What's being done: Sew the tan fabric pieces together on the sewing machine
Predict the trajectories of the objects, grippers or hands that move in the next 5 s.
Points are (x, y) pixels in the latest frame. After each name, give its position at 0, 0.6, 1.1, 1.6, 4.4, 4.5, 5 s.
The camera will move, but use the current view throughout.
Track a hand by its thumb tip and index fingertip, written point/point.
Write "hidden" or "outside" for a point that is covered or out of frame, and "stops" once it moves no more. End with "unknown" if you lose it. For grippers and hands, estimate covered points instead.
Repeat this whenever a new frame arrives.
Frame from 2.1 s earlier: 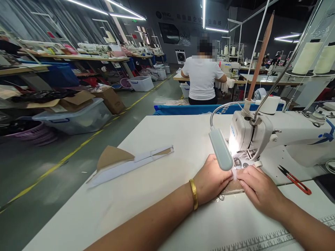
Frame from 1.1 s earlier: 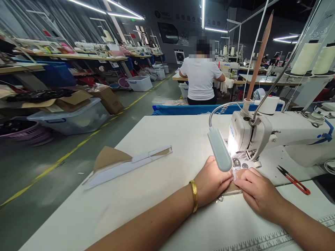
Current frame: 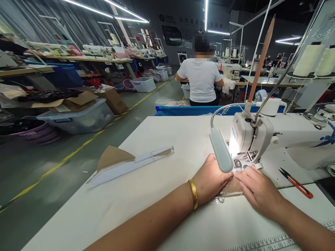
sheer pale fabric piece: (235, 173) (236, 171) (236, 170) (227, 164) (233, 196) (234, 190) (226, 199)
left hand: (231, 174)/(232, 181) (230, 174)/(231, 181) (230, 168)/(230, 176) (227, 166)/(223, 167) (237, 190)/(223, 184) (240, 192)/(233, 176) (222, 184)/(211, 185)
right hand: (245, 181)/(238, 186) (244, 181)/(236, 183) (246, 175)/(239, 168) (247, 176)/(242, 170) (245, 185)/(244, 186) (243, 176)/(243, 173) (236, 194)/(241, 193)

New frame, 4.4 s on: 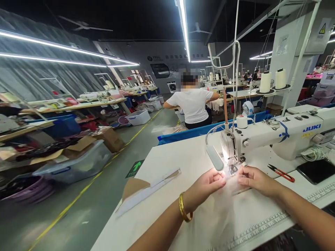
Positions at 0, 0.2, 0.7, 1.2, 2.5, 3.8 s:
left hand: (230, 183)/(223, 184) (233, 185)/(230, 177) (222, 185)/(215, 188) (217, 173)/(212, 176) (231, 187)/(229, 192) (215, 174)/(206, 185)
right hand: (237, 180)/(239, 183) (236, 175)/(238, 174) (233, 189)/(238, 189) (239, 177)/(240, 179) (231, 200)/(229, 183) (243, 173)/(252, 180)

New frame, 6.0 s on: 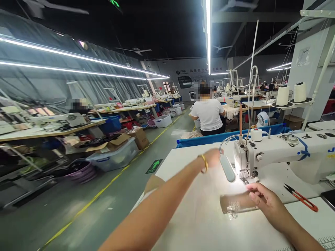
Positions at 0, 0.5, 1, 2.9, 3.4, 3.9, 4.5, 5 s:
sheer pale fabric piece: hidden hidden hidden hidden hidden (262, 230) (250, 224) (265, 245)
right hand: (250, 193)/(245, 191) (248, 200)/(245, 205) (248, 206)/(245, 208) unknown

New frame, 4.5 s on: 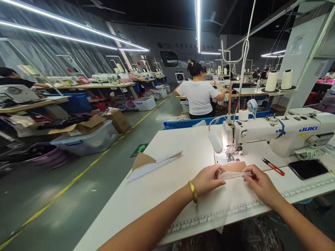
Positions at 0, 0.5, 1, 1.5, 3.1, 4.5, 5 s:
sheer pale fabric piece: (230, 187) (240, 197) (229, 173) (230, 172) (230, 168) (222, 171) (222, 172)
left hand: (226, 183)/(223, 176) (242, 205)/(238, 201) (225, 173)/(222, 175) (226, 171)/(222, 177) (218, 164)/(222, 164) (220, 167)/(219, 163) (217, 167)/(223, 171)
right hand: (244, 176)/(243, 176) (241, 210)/(229, 193) (231, 169)/(236, 170) (233, 168)/(235, 170) (240, 157)/(240, 156) (233, 194)/(232, 200) (233, 194)/(232, 201)

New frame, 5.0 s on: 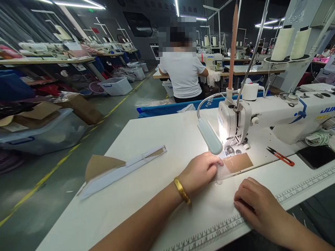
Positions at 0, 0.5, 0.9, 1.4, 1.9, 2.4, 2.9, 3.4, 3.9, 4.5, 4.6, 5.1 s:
left hand: (215, 165)/(223, 168) (213, 166)/(223, 166) (215, 168)/(223, 169) (215, 166)/(224, 163) (221, 172)/(227, 174) (224, 170)/(227, 174) (226, 171)/(230, 174) (225, 173)/(225, 177) (226, 165)/(224, 161) stops
right hand: (238, 199)/(238, 208) (237, 202)/(239, 207) (236, 197)/(236, 205) (237, 197)/(236, 204) (236, 196)/(237, 204) (237, 194)/(239, 203) (237, 196)/(238, 204) (237, 176)/(233, 181) (236, 167)/(229, 169) stops

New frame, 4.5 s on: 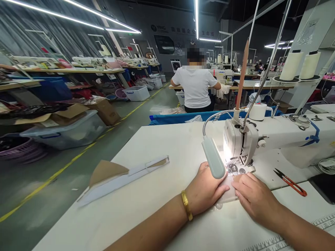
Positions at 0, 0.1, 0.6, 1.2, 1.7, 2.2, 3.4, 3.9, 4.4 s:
left hand: (227, 186)/(227, 181) (227, 185)/(226, 181) (227, 187)/(228, 181) (226, 186)/(228, 186) (225, 189)/(229, 190) (228, 197)/(224, 205) unknown
right hand: (241, 189)/(232, 191) (241, 189)/(231, 190) (241, 189)/(231, 189) (240, 188)/(231, 189) (240, 188)/(236, 195) (242, 188)/(240, 197) (241, 189)/(232, 193) (242, 188)/(235, 192) (242, 192)/(232, 195)

